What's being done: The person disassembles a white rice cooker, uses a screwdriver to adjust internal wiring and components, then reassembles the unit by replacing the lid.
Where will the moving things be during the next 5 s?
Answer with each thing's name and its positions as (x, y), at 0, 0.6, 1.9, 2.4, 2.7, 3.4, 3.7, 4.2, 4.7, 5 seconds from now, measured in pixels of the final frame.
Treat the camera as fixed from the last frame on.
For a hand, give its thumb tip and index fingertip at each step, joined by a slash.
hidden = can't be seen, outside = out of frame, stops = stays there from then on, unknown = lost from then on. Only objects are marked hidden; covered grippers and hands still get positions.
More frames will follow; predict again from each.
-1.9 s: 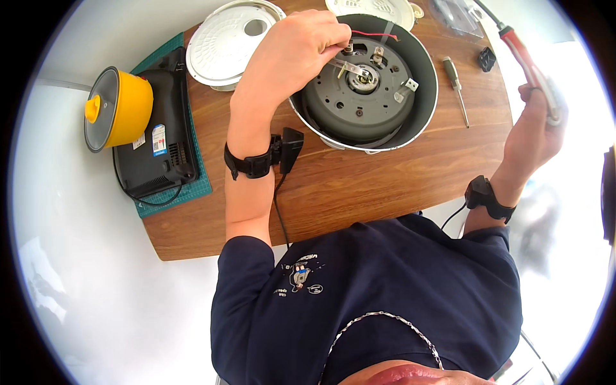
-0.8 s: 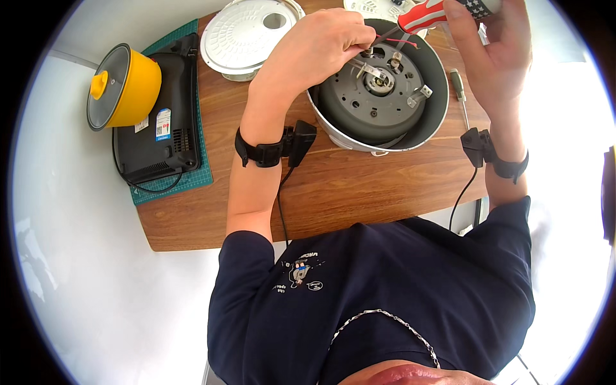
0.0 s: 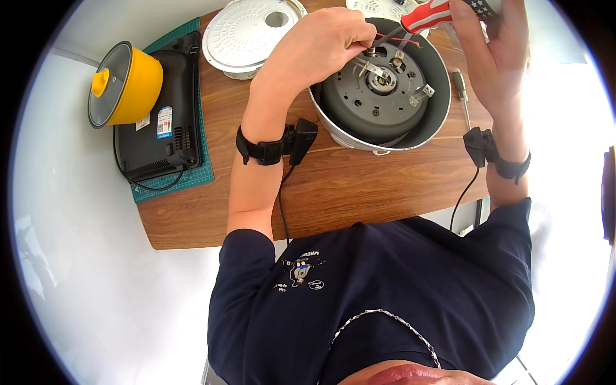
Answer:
red and white handled screwdriver: (428, 14) (384, 9) (392, 17) (399, 11) (388, 23) (407, 16) (404, 11) (412, 10) stops
left hand: (367, 46)/(362, 42) (365, 48)/(364, 39) (358, 58)/(356, 48) (372, 56)/(370, 44) (371, 56)/(370, 45) (372, 56)/(371, 43) stops
right hand: (462, 7)/outside outside outside outside outside outside outside outside outside outside

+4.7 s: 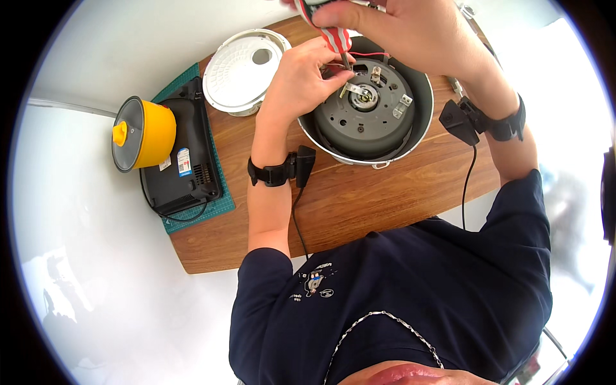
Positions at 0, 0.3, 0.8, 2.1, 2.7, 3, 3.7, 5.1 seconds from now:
red and white handled screwdriver: (334, 36) (342, 32) (336, 39) (347, 30) (345, 37) (348, 39) (349, 41) (347, 33)
right hand: (321, 25)/outside (328, 14)/outside (317, 13)/outside (325, 1)/outside (327, 12)/outside (329, 12)/outside (329, 25)/outside (327, 0)/outside

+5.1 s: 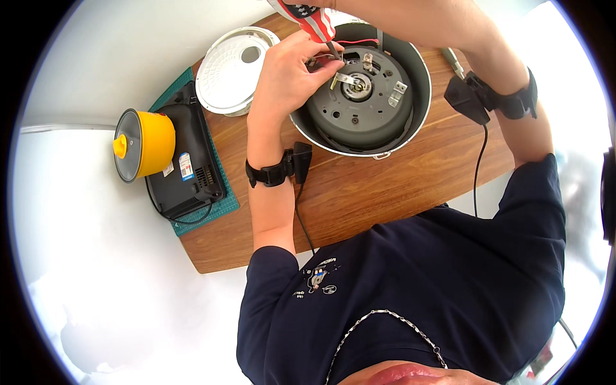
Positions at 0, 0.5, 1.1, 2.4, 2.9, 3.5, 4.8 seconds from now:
red and white handled screwdriver: (316, 23) (330, 27) (309, 39) (324, 39) (317, 43) outside outside
right hand: outside outside (287, 42)/(254, 1) (303, 27)/outside (282, 23)/outside unknown

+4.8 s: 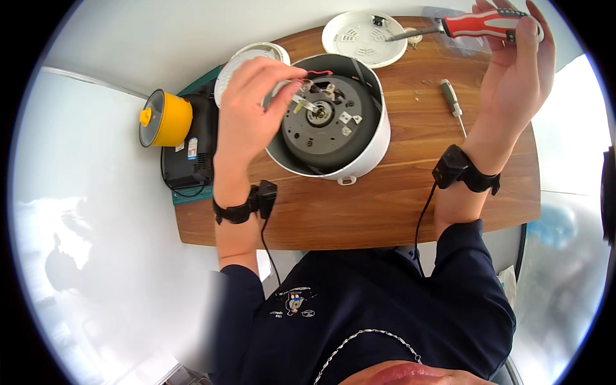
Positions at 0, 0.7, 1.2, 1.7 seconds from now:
red and white handled screwdriver: (467, 25) (473, 44) (478, 63) (467, 55)
left hand: (295, 84)/(299, 74) (362, 168)/(373, 156) (347, 181)/(333, 152) (340, 179)/(330, 169)

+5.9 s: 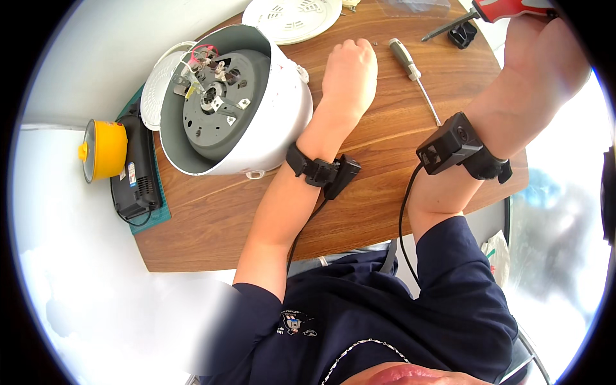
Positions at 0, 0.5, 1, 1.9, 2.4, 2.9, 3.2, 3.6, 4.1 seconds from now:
red and white handled screwdriver: hidden hidden (528, 6) outside hidden outside outside outside outside
small silver screw: hidden hidden hidden outside outside (124, 18) outside outside hidden
left hand: (359, 65)/(359, 58) (352, 56)/(356, 54) outside outside unknown

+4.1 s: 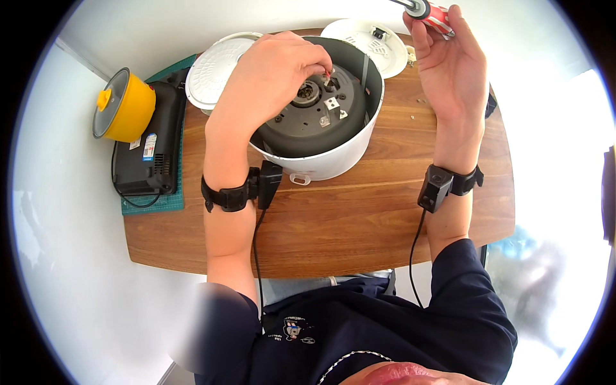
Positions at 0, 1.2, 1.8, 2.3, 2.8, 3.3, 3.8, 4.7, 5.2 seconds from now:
red and white handled screwdriver: (428, 13) (459, 18) (422, 16) (395, 20) (388, 22) (374, 27) (358, 24) (400, 21) (398, 19)
white rice cooker body: (317, 111) (316, 98) (321, 99) (318, 97) (315, 95) (313, 97) (313, 99) (324, 98) (324, 100)
small silver screw: hidden (349, 33) (343, 60) (334, 71) (334, 74) hidden hidden hidden hidden
right hand: (462, 12)/(440, 9) (504, 11)/outside outside outside outside outside outside outside outside

